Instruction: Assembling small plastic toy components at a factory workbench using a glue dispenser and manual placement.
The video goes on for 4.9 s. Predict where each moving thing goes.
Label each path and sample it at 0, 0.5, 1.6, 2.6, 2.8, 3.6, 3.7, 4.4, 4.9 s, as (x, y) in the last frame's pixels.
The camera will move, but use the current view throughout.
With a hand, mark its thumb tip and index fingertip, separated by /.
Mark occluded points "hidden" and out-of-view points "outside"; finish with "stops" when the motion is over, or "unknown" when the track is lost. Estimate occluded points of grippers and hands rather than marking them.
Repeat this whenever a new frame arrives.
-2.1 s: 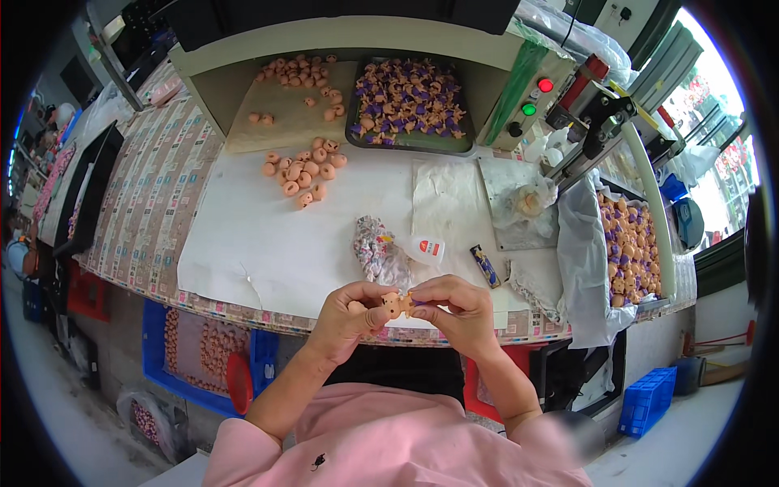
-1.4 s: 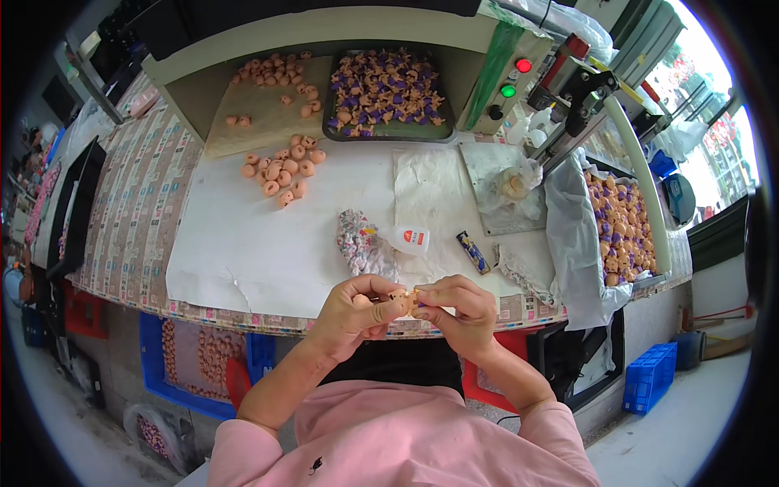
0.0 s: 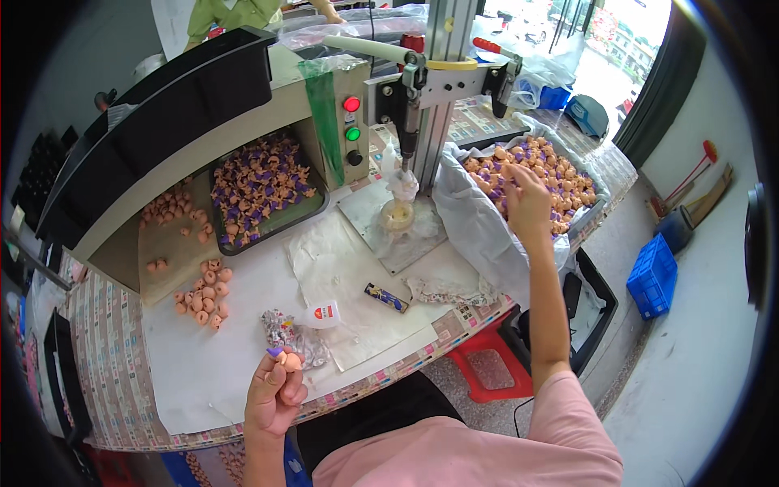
white glue bottle with yellow nozzle: (320, 315) hidden hidden hidden hidden (366, 364) (362, 366) (357, 370) (362, 378)
peach plastic doll head: (292, 362) (369, 253) (400, 215) (394, 225) stops
purple and peach doll body: (276, 354) (357, 249) (404, 213) hidden hidden hidden hidden hidden hidden
peach plastic doll head: hidden hidden hidden (270, 372) (263, 395) (281, 391) (281, 390) (285, 389) (288, 387)
peach plastic doll head: hidden hidden hidden (277, 406) (269, 428) (287, 421) stops
left hand: (275, 367)/(286, 352) (361, 251)/(370, 246) (416, 220)/(402, 216) (259, 376)/(270, 358) (253, 401)/(256, 380) (267, 396)/(282, 383) (267, 394)/(281, 382) (275, 393)/(286, 382) (278, 393)/(285, 378)
right hand: (509, 182)/(511, 164) (498, 264)/(493, 252) (458, 99)/(468, 66) (311, 344)/(303, 317) (300, 350)/(293, 324) (320, 404)/(329, 381) (316, 405)/(326, 382) (314, 407)/(326, 380) (321, 409)/(333, 385)

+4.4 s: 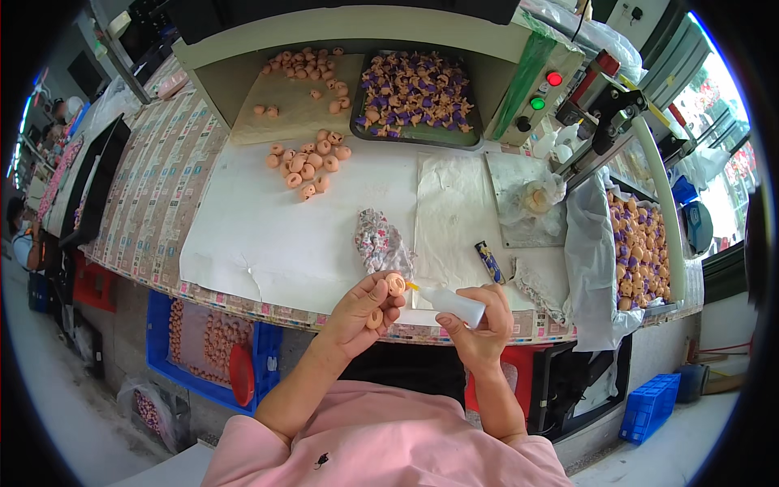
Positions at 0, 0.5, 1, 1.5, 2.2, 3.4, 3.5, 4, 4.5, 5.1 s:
white glue bottle with yellow nozzle: (458, 306) (462, 316) (455, 311) (461, 314) (458, 316) (421, 259) (425, 247) stops
peach plastic doll head: (394, 285) (398, 284) (401, 285) (404, 284) (406, 283) (379, 282) (357, 277) (329, 264) (321, 255) (387, 304)
peach plastic doll head: (374, 319) (377, 319) (378, 320) (381, 320) (382, 319) (361, 321) (345, 317) (312, 297) (302, 287) (355, 334)
left hand: (381, 283)/(398, 277) (386, 284)/(398, 272) (390, 287)/(400, 273) (393, 289)/(402, 271) (395, 290)/(402, 268) (360, 279)/(385, 278) (342, 274)/(366, 272) (312, 261)/(339, 252) (303, 254)/(327, 242) (374, 307)/(394, 290)
right hand: (432, 319)/(462, 296) (442, 325)/(470, 305) (439, 318)/(464, 298) (448, 321)/(473, 303) (449, 318)/(472, 300) (423, 265)/(435, 246) (424, 248)/(430, 231) (376, 103)/(364, 91) (355, 106)/(346, 95) (413, 323)/(411, 299)

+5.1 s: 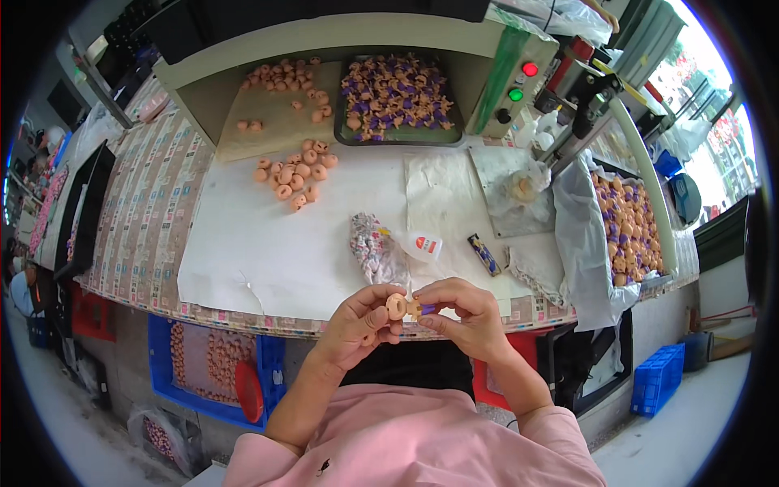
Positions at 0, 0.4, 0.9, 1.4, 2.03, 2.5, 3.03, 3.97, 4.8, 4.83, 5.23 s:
peach plastic doll head: (396, 306) (426, 340) (427, 353) (438, 353) (435, 334) (424, 341) (423, 349) (412, 346) (442, 325) (444, 325) (455, 315)
purple and peach doll body: (420, 309) (441, 341) (441, 354) (450, 353) (446, 337) (436, 341) (437, 344) (426, 345) (452, 325) (454, 325) (457, 313)
left hand: (384, 310)/(401, 292) (415, 340)/(422, 323) (423, 353)/(426, 337) (436, 356)/(435, 342) (434, 336)/(439, 322) (426, 344)/(435, 326) (426, 351)/(430, 331) (412, 354)/(419, 328) (441, 333)/(442, 308) (443, 332)/(444, 308) (448, 321)/(447, 303)
right hand: (423, 321)/(419, 298) (444, 350)/(446, 331) (444, 365)/(445, 348) (453, 361)/(453, 347) (446, 348)/(452, 336) (440, 352)/(442, 339) (436, 349)/(435, 332) (429, 351)/(431, 335) (448, 335)/(451, 318) (450, 334)/(453, 317) (503, 300)/(502, 283)

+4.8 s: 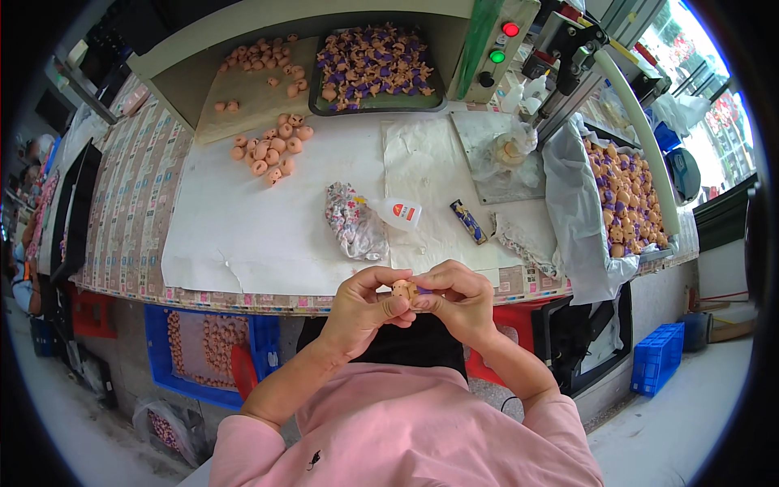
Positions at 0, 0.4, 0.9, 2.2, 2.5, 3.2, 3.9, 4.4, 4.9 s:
white glue bottle with yellow nozzle: (399, 213) (399, 213) (399, 213) hidden hidden hidden hidden (423, 247) (440, 271)
cream press lever handle: (641, 124) (641, 124) (607, 8) outside outside (680, 80) (641, 126) stops
peach plastic doll head: (402, 291) (392, 285) (398, 278) (513, 148) (517, 151) (510, 150) stops
purple and peach doll body: (419, 292) (422, 279) (434, 260) (542, 132) (543, 138) (532, 138) hidden hidden hidden
peach plastic doll head: hidden hidden hidden hidden hidden hidden (413, 224) (337, 270) (355, 258)
left hand: (404, 300)/(408, 273) (411, 287)/(412, 268) (427, 273)/(435, 254) (551, 146)/(542, 139) (548, 154)/(547, 139) (545, 154)/(540, 139) (404, 221)/(418, 201) (321, 268)/(337, 247) (348, 266)/(349, 247)
right hand: (415, 302)/(417, 283) (474, 263)/(471, 242) (647, 22)/(643, 9) (631, 225)/(633, 212) (637, 193)/(640, 177) unknown

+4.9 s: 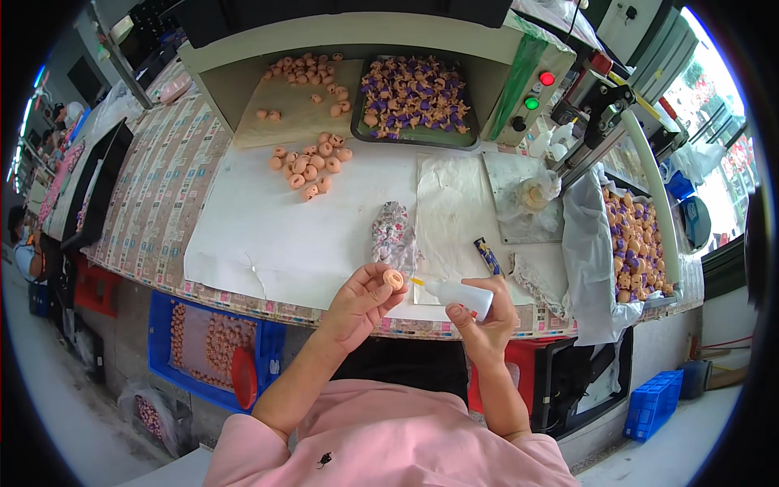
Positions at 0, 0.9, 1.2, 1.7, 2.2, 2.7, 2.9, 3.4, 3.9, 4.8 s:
white glue bottle with yellow nozzle: (464, 298) (452, 300) (456, 303) (451, 305) (454, 310) (458, 312) (459, 313) (458, 278) (431, 238) (431, 238)
peach plastic doll head: (393, 279) (397, 278) (396, 278) (399, 278) (400, 279) (406, 278) (407, 278) (399, 277) (367, 263) (361, 243)
left hand: (387, 285)/(389, 268) (392, 285)/(393, 268) (392, 285)/(393, 268) (395, 286)/(396, 267) (396, 288)/(396, 268) (402, 288)/(402, 266) (402, 288)/(402, 267) (394, 284)/(397, 265) (356, 271)/(364, 253) (350, 245)/(363, 233)
right hand: (445, 305)/(466, 285) (434, 301)/(453, 282) (439, 303)/(459, 285) (435, 305)/(457, 286) (441, 308)/(460, 290) (450, 310)/(469, 293) (451, 311)/(469, 294) (447, 278)/(464, 265) (426, 181)/(427, 170) (386, 239)/(380, 223)

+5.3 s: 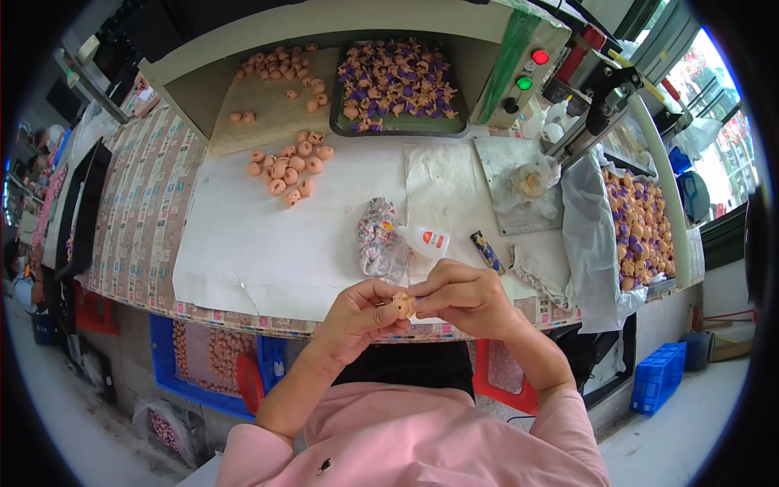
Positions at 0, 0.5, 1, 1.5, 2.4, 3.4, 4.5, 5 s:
cream press lever handle: (662, 168) (662, 168) (647, 68) (601, 28) stops
peach plastic doll head: (528, 183) (528, 183) (528, 183) (531, 177) (601, 250) hidden hidden hidden
purple and peach doll body: hidden hidden (589, 165) (570, 173) (649, 253) hidden hidden hidden
peach plastic doll head: (403, 304) (430, 303) (460, 282) (449, 269) (614, 244) (600, 188) hidden (622, 194)
purple and peach doll body: (414, 302) (438, 304) (447, 273) (428, 262) (564, 233) (581, 178) hidden hidden
left hand: (394, 307)/(403, 294) (420, 304)/(425, 294) (427, 284)/(430, 265) (413, 273)/(414, 255) (563, 247)/(557, 226) (577, 186)/(577, 171) (516, 179)/(534, 145) (400, 187)/(387, 159)
right hand: (427, 312)/(420, 304) (457, 308)/(450, 301) (675, 67)/(681, 49) (563, 182)/(570, 168) (643, 255)/(658, 245) (692, 240)/(696, 231) (674, 261)/(684, 245) (571, 300)/(573, 288)

